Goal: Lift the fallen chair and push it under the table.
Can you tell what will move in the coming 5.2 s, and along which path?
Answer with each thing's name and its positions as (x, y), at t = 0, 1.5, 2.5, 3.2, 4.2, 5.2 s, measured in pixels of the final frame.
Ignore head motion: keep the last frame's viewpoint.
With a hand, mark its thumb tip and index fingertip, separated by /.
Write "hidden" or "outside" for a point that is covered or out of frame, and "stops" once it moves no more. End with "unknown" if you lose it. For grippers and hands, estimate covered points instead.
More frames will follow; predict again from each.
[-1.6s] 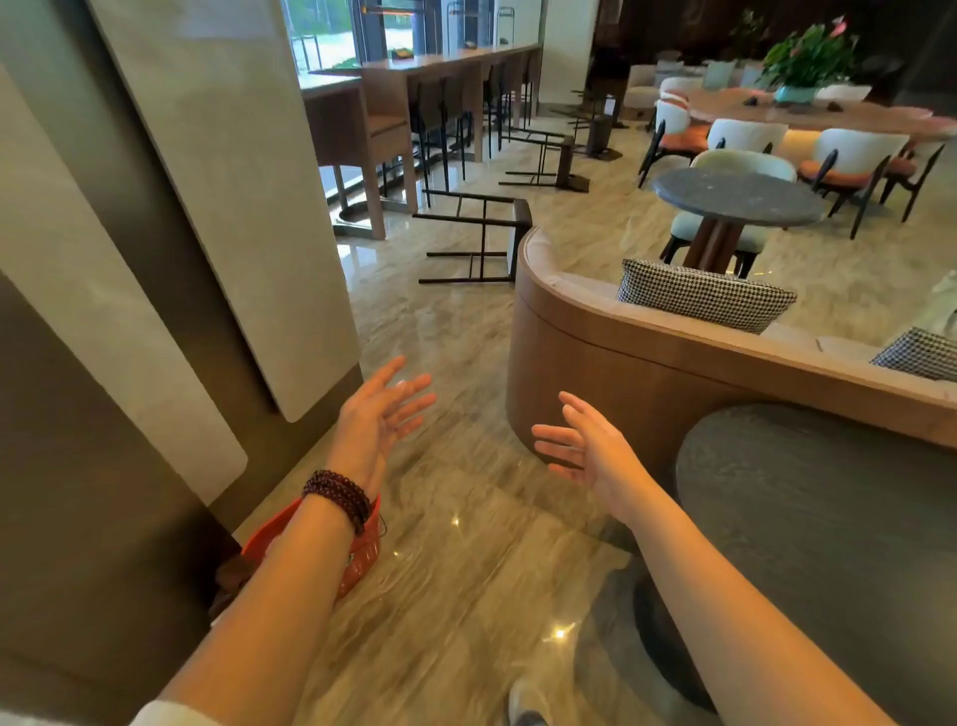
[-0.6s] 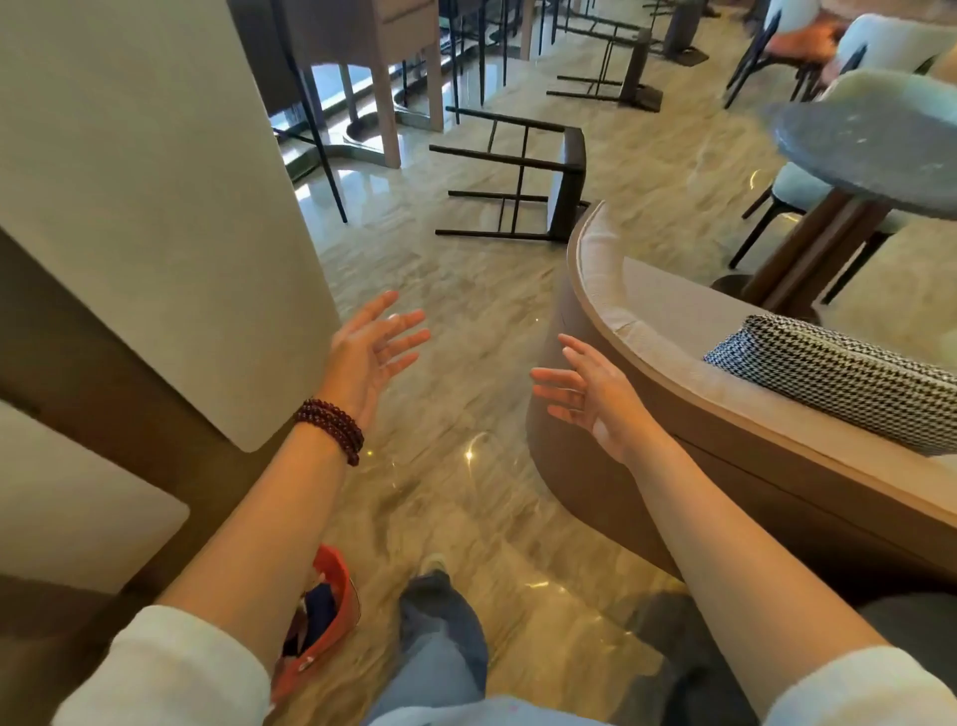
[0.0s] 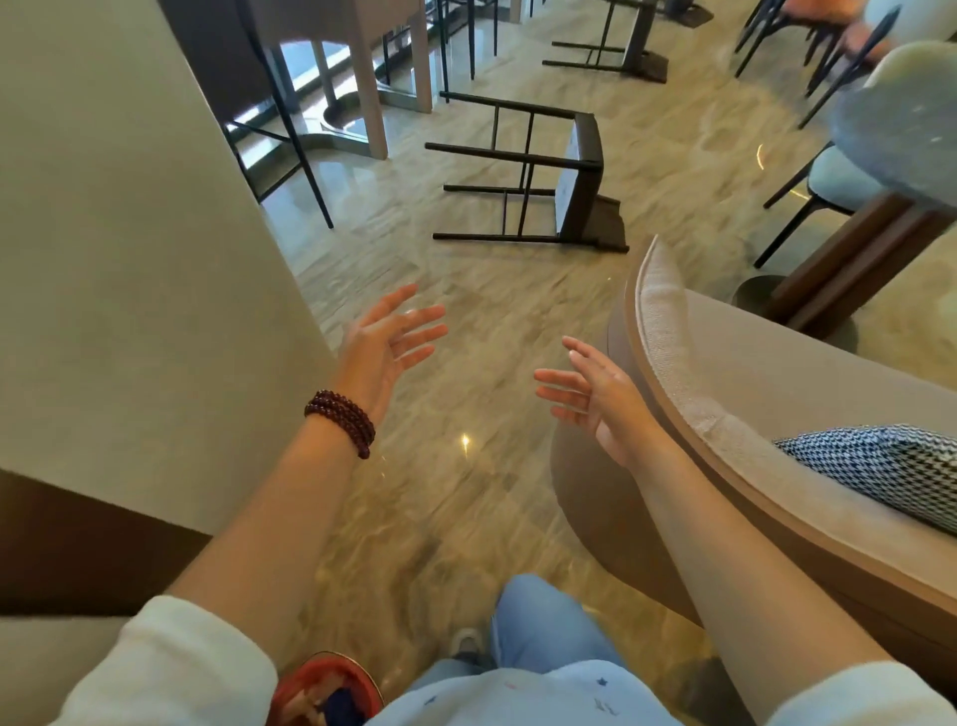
brown bar chair with black legs: (571, 177) (571, 177) (571, 177) (571, 177) (571, 177) (550, 193)
left hand: (418, 310)/(421, 287) (541, 52)/(549, 48) (660, 22)/(667, 14) (690, 1)/outside (673, 105)/(671, 103) (604, 235)/(598, 246)
right hand: (569, 351)/(560, 339) (619, 108)/(622, 105) (725, 53)/(724, 51) (735, 30)/(733, 30) (693, 106)/(687, 106) (621, 218)/(621, 222)

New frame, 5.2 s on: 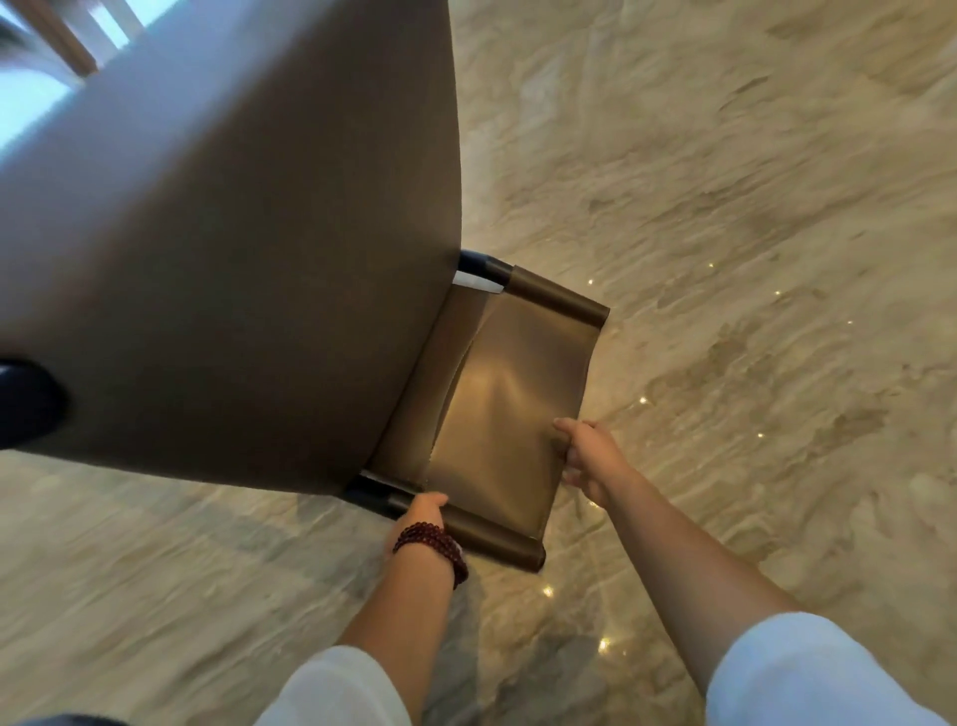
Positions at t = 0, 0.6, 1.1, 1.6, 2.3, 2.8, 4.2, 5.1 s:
brown bar chair with black legs: (284, 284) (270, 248) outside hidden hidden hidden outside outside
left hand: (451, 495)/(440, 508) (441, 494)/(443, 504) (199, 441)/(225, 455) unknown
right hand: (550, 422)/(556, 426) (568, 406)/(560, 400) (458, 154)/(389, 208) unknown

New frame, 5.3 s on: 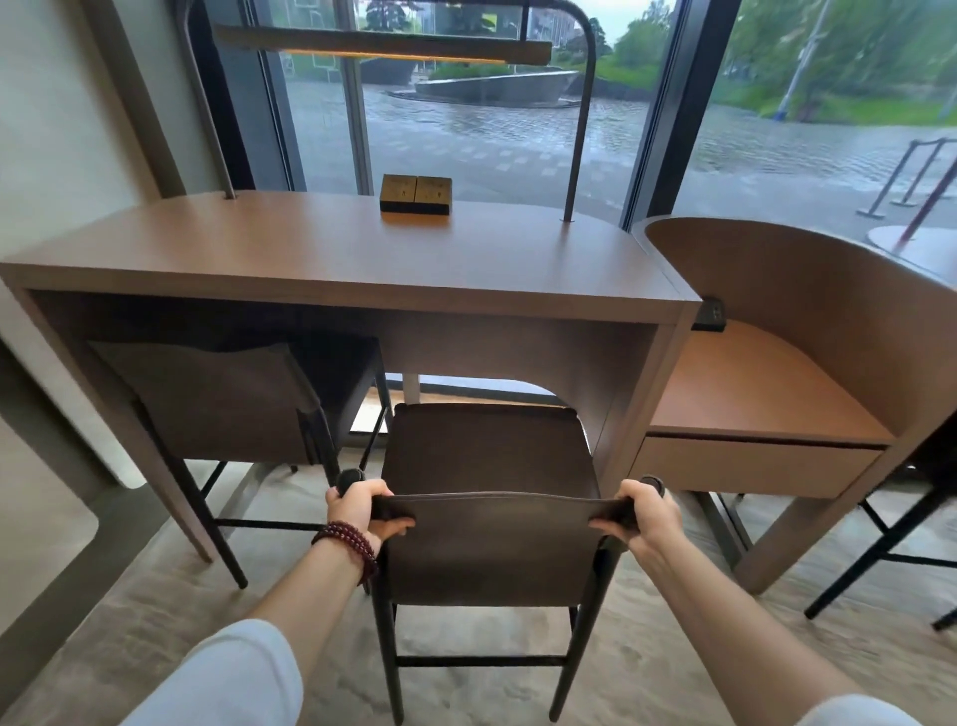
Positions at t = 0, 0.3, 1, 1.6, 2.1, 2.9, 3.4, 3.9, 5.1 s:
brown bar chair with black legs: (490, 516) (478, 473) (472, 460) (480, 471) (480, 471) (480, 471) (474, 461) (474, 444) (496, 447)
left hand: (387, 491)/(358, 475) (389, 433)/(361, 424) (384, 407)/(378, 412) (474, 432)/(474, 431) (797, 588)/(795, 573) (493, 425)/(490, 433) (419, 394)/(421, 421) (423, 420)/(420, 417) (655, 440)/(670, 454)
right hand: (613, 496)/(625, 485) (581, 448)/(596, 440) (580, 418)/(581, 423) (698, 481)/(687, 481) outside (699, 460)/(687, 455) (575, 412)/(584, 436) (560, 419)/(563, 424) (841, 508)/(822, 504)

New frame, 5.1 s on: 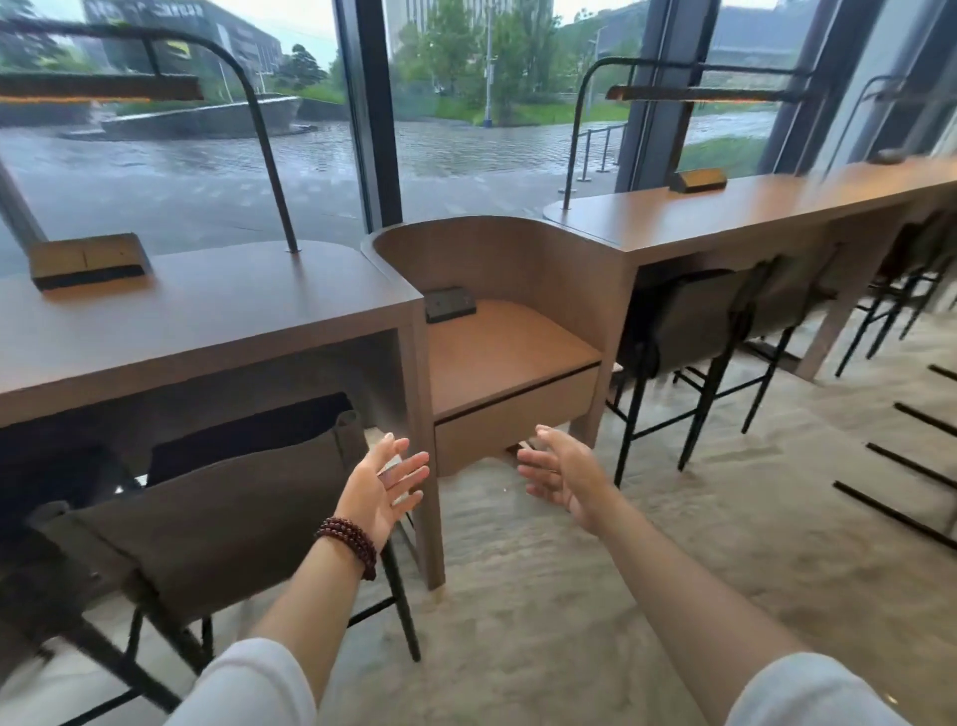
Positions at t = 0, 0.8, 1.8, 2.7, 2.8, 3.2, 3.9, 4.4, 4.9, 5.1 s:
left hand: (392, 438)/(414, 444) (954, 448)/(952, 464) outside outside outside outside outside outside outside outside
right hand: (538, 431)/(531, 432) outside outside outside outside outside outside outside outside outside

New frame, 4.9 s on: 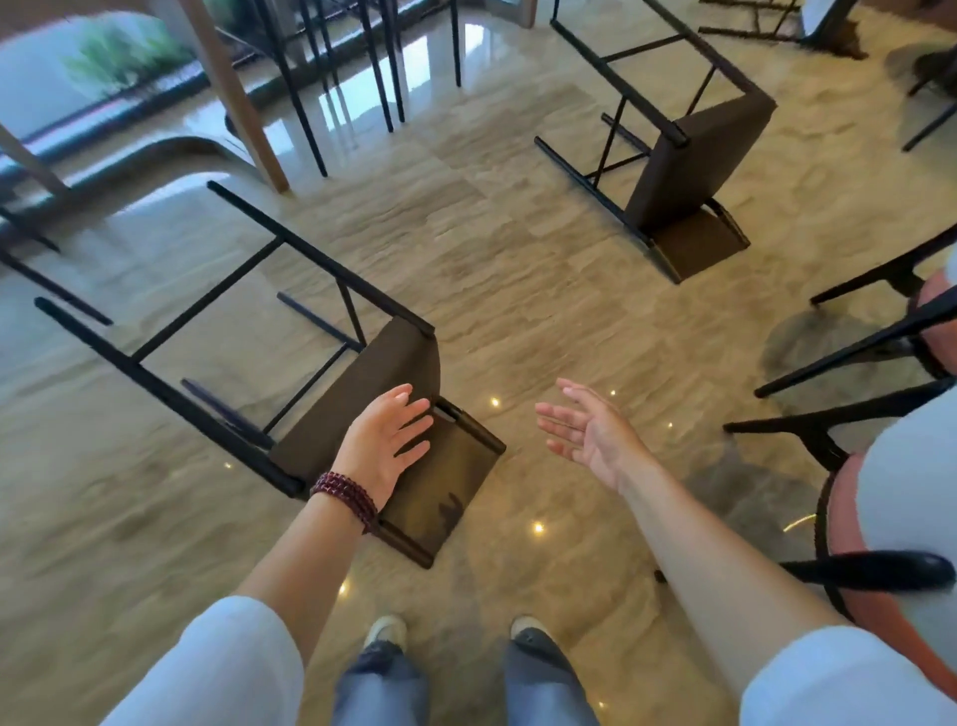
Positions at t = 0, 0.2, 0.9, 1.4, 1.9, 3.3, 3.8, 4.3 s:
brown bar chair with black legs: (356, 407) (356, 407) (356, 407) (340, 408) (346, 406) (106, 266) (12, 161) outside
left hand: (401, 398)/(412, 388) (409, 425)/(418, 415) (401, 518)/(401, 517) (401, 530)/(391, 535) (408, 549)/(405, 544) (147, 416)/(130, 407) outside outside
right hand: (561, 394)/(553, 384) (540, 413)/(533, 405) (473, 476)/(474, 475) (469, 481)/(470, 481) (470, 477)/(466, 481) (265, 265)/(282, 305) (85, 76)/(125, 131) (35, 58)/outside

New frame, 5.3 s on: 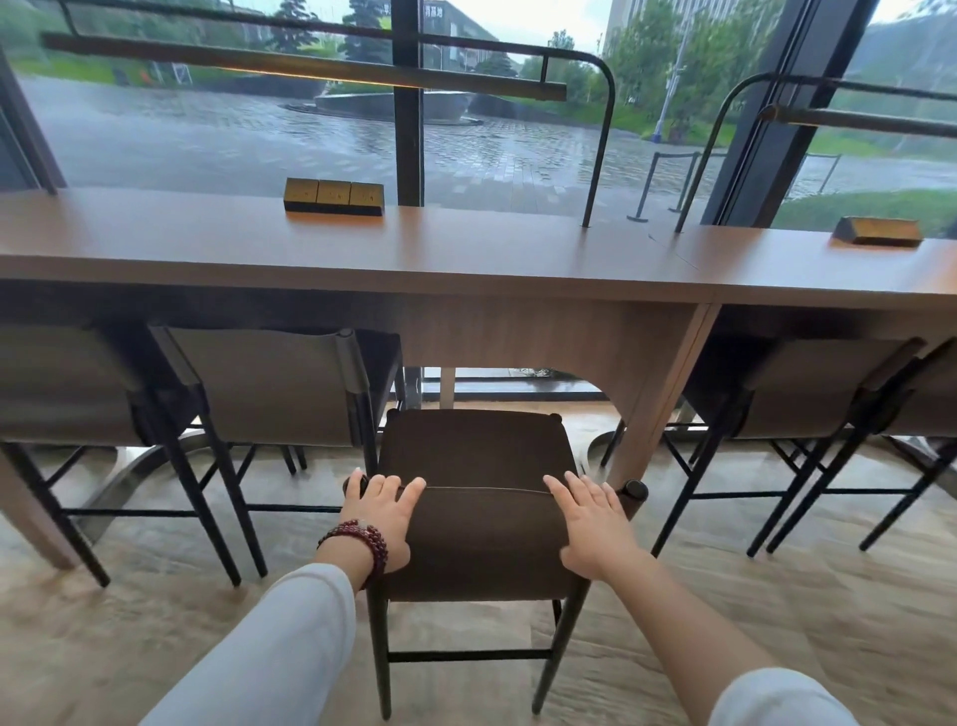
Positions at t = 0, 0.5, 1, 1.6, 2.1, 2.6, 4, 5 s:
brown bar chair with black legs: (478, 509) (484, 504) (497, 506) (491, 497) (490, 470) (535, 391) (514, 370) (518, 364)
left hand: (396, 535)/(418, 470) (417, 527)/(416, 460) (398, 469)/(381, 496) (390, 482)/(371, 490) unknown
right hand: (572, 541)/(547, 470) (543, 499)/(550, 459) (606, 480)/(608, 493) (606, 481)/(609, 485) (606, 443)/(606, 446) (630, 366)/(628, 378) (623, 356)/(612, 372) (715, 432)/(706, 453)

